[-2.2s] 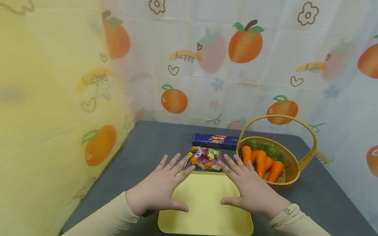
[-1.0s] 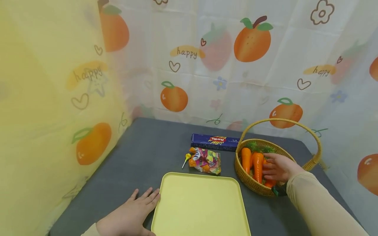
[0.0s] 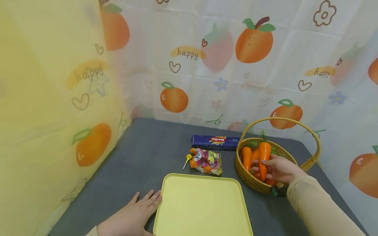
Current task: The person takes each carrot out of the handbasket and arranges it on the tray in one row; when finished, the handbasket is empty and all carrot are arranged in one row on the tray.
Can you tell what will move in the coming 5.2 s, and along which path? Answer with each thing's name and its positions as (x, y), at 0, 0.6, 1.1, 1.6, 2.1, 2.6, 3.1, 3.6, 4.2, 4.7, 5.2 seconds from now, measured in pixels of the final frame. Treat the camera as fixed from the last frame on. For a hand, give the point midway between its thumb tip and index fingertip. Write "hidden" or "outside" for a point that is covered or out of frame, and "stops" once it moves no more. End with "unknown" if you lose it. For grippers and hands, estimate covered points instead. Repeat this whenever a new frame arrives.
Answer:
orange toy carrot: (264, 159) (248, 162) (195, 187) (172, 202) (169, 205) stops
orange toy carrot: (247, 158) (247, 158) (247, 158) (247, 158) (247, 158) (247, 158) (247, 158) (247, 158) (246, 161) (261, 147) (256, 154)
right hand: (254, 156) (238, 158) (186, 181) (174, 195) (174, 201) (202, 178) (262, 133) (252, 147) (234, 155) (252, 136) (248, 139)

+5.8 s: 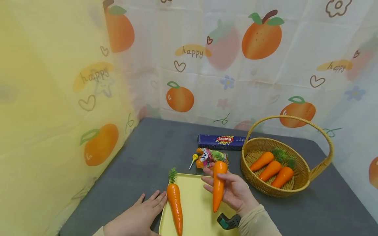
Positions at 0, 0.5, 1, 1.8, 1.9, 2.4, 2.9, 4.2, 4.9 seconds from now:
orange toy carrot: (219, 184) (202, 200) (186, 206) (193, 205) stops
orange toy carrot: (262, 161) (262, 161) (262, 161) (262, 161) (262, 161) (262, 161) (257, 155) (265, 143) (256, 165)
right hand: (212, 167) (196, 183) (192, 185) (242, 142) (254, 136) (280, 148) (268, 149) (257, 136) (247, 155)

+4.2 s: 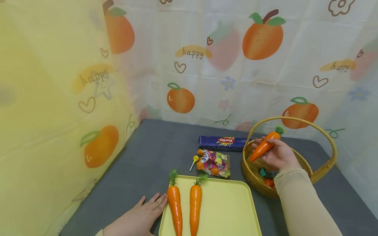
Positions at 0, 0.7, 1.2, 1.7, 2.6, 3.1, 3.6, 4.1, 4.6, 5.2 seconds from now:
orange toy carrot: (265, 146) (256, 170) (230, 198) (219, 210) (206, 211) stops
orange toy carrot: (269, 176) (269, 176) (269, 176) (269, 176) (269, 176) (269, 176) (272, 174) (257, 167) (250, 163) (251, 163)
right hand: (258, 137) (248, 157) (222, 183) (212, 195) (239, 167) (298, 150) (281, 153) (265, 148) (251, 151) (241, 158)

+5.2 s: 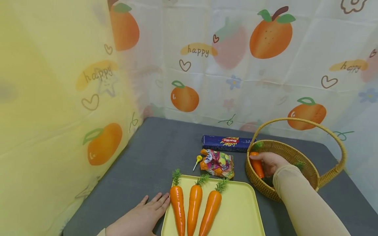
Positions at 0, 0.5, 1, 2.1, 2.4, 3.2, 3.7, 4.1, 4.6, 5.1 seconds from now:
orange toy carrot: (257, 165) (272, 157) (273, 166) (224, 209) stops
orange toy carrot: (296, 190) (296, 190) (296, 190) (296, 190) (296, 190) (296, 190) (289, 183) (279, 177) (262, 164) (260, 161)
right hand: (245, 159) (265, 140) (267, 147) (227, 189) (227, 190) (292, 143) (309, 164) (292, 160) (270, 152) (252, 150)

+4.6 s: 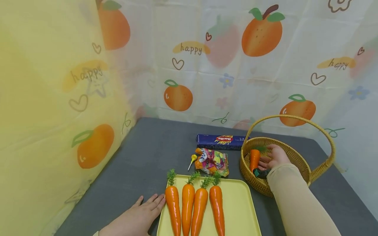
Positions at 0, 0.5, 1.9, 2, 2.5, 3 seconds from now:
orange toy carrot: (255, 160) (252, 158) (259, 167) (255, 175) (239, 203) (227, 210)
right hand: (264, 149) (246, 148) (251, 149) (247, 156) (232, 182) (226, 189)

